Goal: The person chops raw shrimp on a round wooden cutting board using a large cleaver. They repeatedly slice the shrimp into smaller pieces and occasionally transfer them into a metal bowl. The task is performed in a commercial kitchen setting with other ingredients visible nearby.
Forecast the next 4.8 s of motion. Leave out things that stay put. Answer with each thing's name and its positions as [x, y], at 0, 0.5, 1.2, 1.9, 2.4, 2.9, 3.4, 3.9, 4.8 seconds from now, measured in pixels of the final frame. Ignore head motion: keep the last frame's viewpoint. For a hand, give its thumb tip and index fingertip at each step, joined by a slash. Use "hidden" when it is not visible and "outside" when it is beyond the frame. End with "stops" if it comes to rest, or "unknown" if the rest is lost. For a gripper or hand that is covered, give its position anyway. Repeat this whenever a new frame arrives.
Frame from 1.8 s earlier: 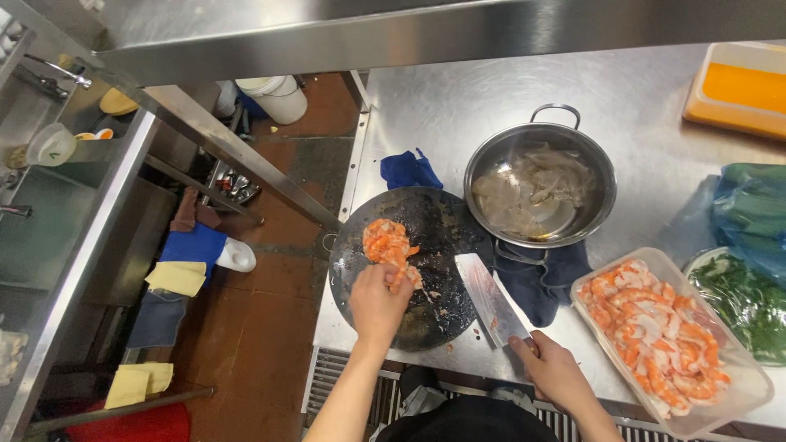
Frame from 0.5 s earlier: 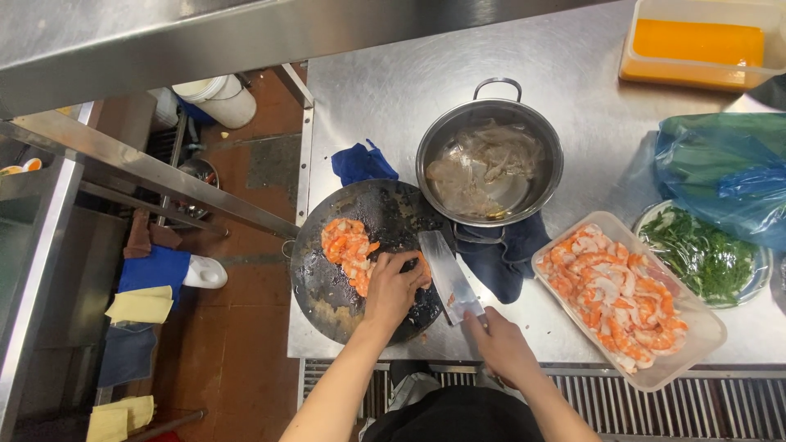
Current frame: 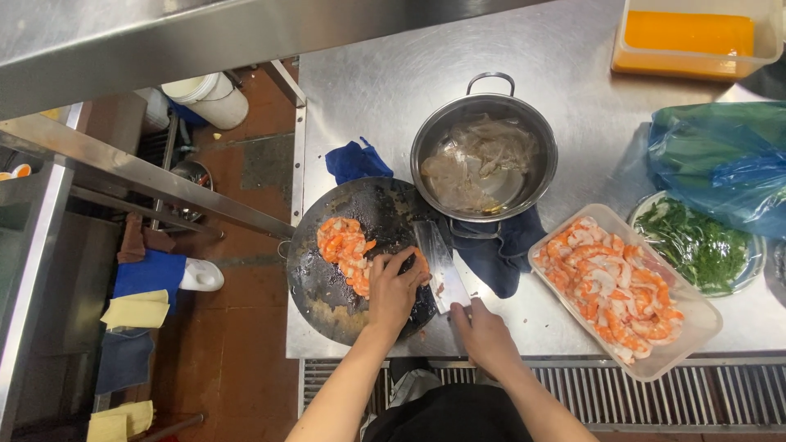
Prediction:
steel cleaver: [445, 273] [434, 268] [483, 295] [492, 301] [479, 285] [464, 297] [451, 296] [453, 296] [474, 288]
peeled orange shrimp: [420, 266] [417, 265] [416, 270] [436, 278] [590, 274] hidden hidden hidden hidden
peeled orange shrimp: hidden hidden hidden hidden hidden hidden [367, 282] [401, 269] [433, 272]
left hand: [425, 276]/[421, 259] [424, 274]/[420, 256] [391, 272]/[419, 246] [438, 280]/[434, 277] [598, 293]/[587, 260] [375, 286]/[348, 270] [377, 283]/[350, 284] [396, 278]/[392, 268] [428, 271]/[430, 263]
right hand: [455, 306]/[462, 324] [446, 303]/[458, 317] [503, 329]/[521, 352] [511, 335]/[526, 353] [508, 337]/[524, 355] [485, 329]/[500, 340] [471, 329]/[489, 347] [476, 329]/[495, 347] [492, 318]/[502, 344]

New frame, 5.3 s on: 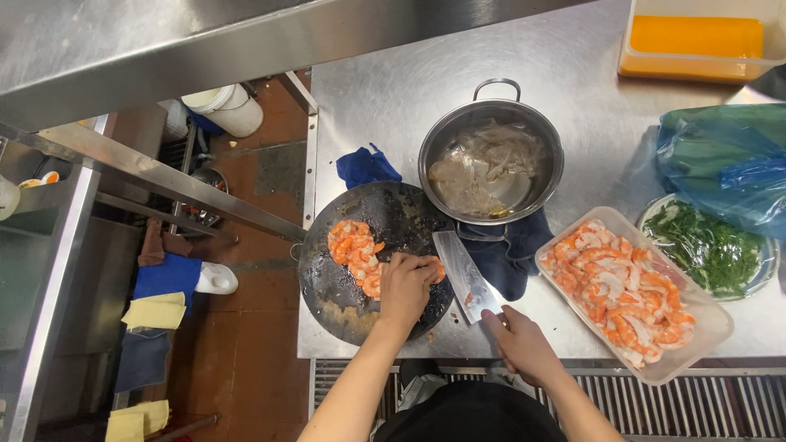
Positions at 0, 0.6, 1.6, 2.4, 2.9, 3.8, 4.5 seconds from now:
steel cleaver: [468, 281] [455, 263] [452, 281] [460, 292] [485, 284] [500, 299] [475, 271]
peeled orange shrimp: [435, 270] [434, 269] [438, 269] [404, 263] [428, 270] [588, 226] hidden
left hand: [434, 273]/[438, 264] [435, 276]/[435, 262] [436, 274]/[435, 263] [398, 264]/[398, 261] [423, 271]/[424, 259] [591, 233]/[575, 227] [558, 262]/[555, 246]
right hand: [482, 311]/[497, 334] [468, 294]/[480, 316] [462, 309]/[478, 320] [483, 323]/[497, 342] [502, 320]/[523, 345] [508, 326]/[528, 345] [506, 329]/[516, 339]

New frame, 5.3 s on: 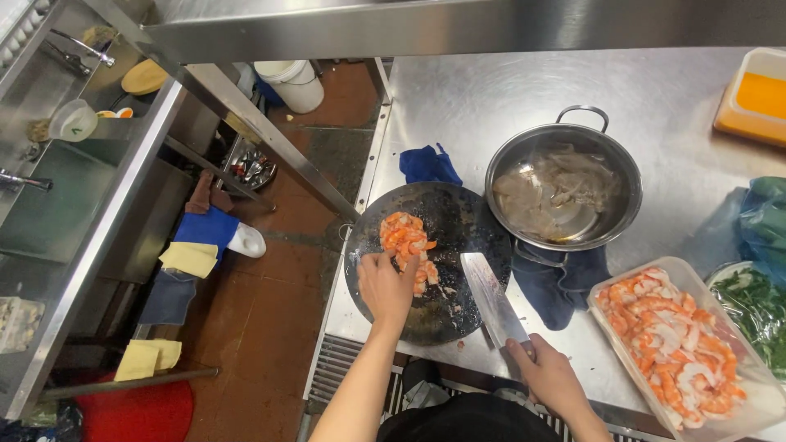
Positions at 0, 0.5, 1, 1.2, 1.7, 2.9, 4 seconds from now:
steel cleaver: [495, 304] [511, 304] [519, 304] [517, 299] [517, 303] [499, 296] [488, 317]
peeled orange shrimp: hidden [465, 259] [481, 286] [481, 283] [479, 283] [478, 282] [477, 269]
left hand: [416, 258]/[394, 255] [472, 260]/[455, 262] [477, 286]/[481, 275] [484, 286]/[485, 278] [480, 285]/[483, 278] [466, 283]/[468, 282] [466, 272]/[466, 279]
right hand: [509, 341]/[525, 366] [522, 342]/[537, 366] [531, 340]/[542, 366] [528, 335]/[539, 362] [527, 338]/[538, 365] [510, 329]/[523, 354] [502, 345]/[517, 361]

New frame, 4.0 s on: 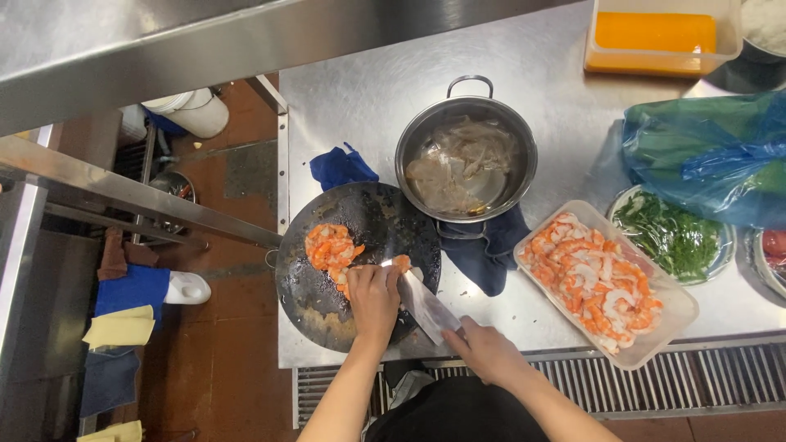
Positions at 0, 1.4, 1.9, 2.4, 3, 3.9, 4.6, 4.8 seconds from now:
steel cleaver: [425, 307] [491, 276] [513, 292] [496, 271] [463, 283] [454, 285] [454, 288] [448, 285]
peeled orange shrimp: [403, 264] [431, 265] [466, 253] [576, 289] hidden hidden hidden hidden
left hand: [394, 270]/[395, 276] [429, 264]/[444, 248] [467, 262]/[462, 252] [582, 305]/[582, 279] [319, 260]/[306, 250] [398, 254]/[391, 256] [411, 273]/[400, 277] [400, 274]/[405, 263]
right hand: [444, 331]/[462, 341] [507, 319]/[530, 345] [518, 328]/[546, 352] [514, 336]/[521, 347] [479, 324]/[493, 347] [470, 327]/[484, 344] [472, 318]/[487, 343] [469, 315]/[482, 343]

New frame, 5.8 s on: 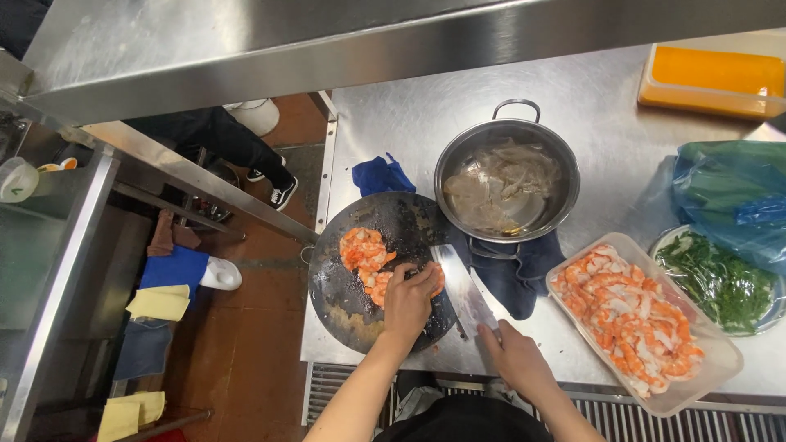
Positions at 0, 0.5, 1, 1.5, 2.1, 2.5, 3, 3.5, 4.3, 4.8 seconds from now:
steel cleaver: [464, 296] [461, 300] [442, 279] [464, 339] [514, 320] [542, 343] [567, 347] [498, 318] [468, 314] [480, 307]
peeled orange shrimp: [436, 279] [437, 279] [437, 278] [433, 270] [443, 271] [607, 294] hidden hidden hidden hidden
peeled orange shrimp: hidden hidden hidden hidden hidden hidden hidden hidden [380, 291] [426, 278]
left hand: [421, 286]/[438, 270] [436, 285]/[439, 273] [431, 292]/[424, 293] [418, 278]/[415, 278] [442, 279]/[439, 269] [619, 296]/[608, 281] [606, 275]/[604, 258] [394, 264]/[399, 256] [384, 293]/[367, 295] [431, 280]/[423, 273]
right hand: [480, 326]/[499, 350] [476, 331]/[490, 352] [456, 305]/[467, 321] [487, 366]/[509, 385] [538, 359]/[555, 384] [553, 365]/[560, 386] [576, 375]/[593, 405] [515, 353]/[532, 382] [488, 347]/[509, 370] [499, 342]/[517, 364]

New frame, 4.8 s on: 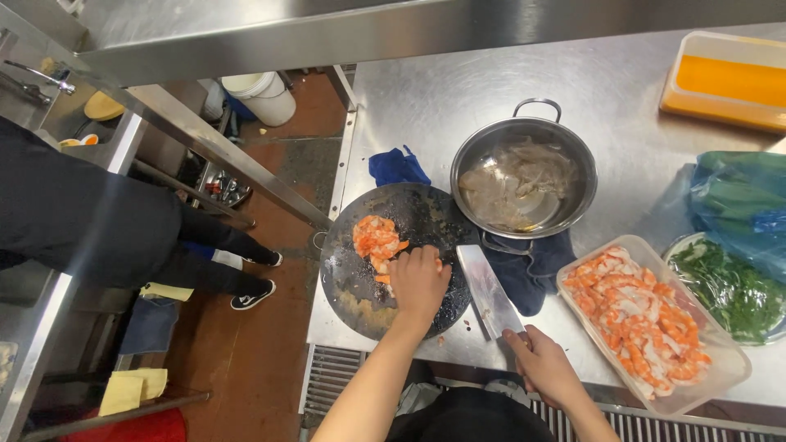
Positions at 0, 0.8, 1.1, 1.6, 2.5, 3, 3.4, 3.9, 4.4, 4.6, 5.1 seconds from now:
steel cleaver: [490, 296] [484, 294] [480, 292] [476, 292] [463, 297] [473, 336] [514, 311] [521, 332] [508, 312] [510, 311] [503, 302]
pale shrimp half: hidden hidden hidden hidden hidden [448, 274] [448, 274] [448, 274] [451, 283] [482, 279] [597, 312]
left hand: [442, 268]/[435, 260] [438, 274]/[445, 281] [437, 275]/[441, 284] [446, 276]/[447, 269] [444, 274]/[441, 267] [412, 274]/[435, 236] [438, 265]/[447, 265] [574, 273]/[576, 249] [451, 289]/[449, 275] [487, 283]/[478, 282] [590, 325]/[599, 317]
right hand: [506, 331]/[524, 353] [500, 324]/[503, 349] [493, 320]/[498, 345] [489, 324]/[498, 349] [477, 327]/[490, 347] [502, 363]/[524, 383] [534, 347]/[545, 372] [535, 353]/[536, 354] [524, 345]/[534, 367] [524, 342]/[540, 365] [536, 365]/[539, 385]

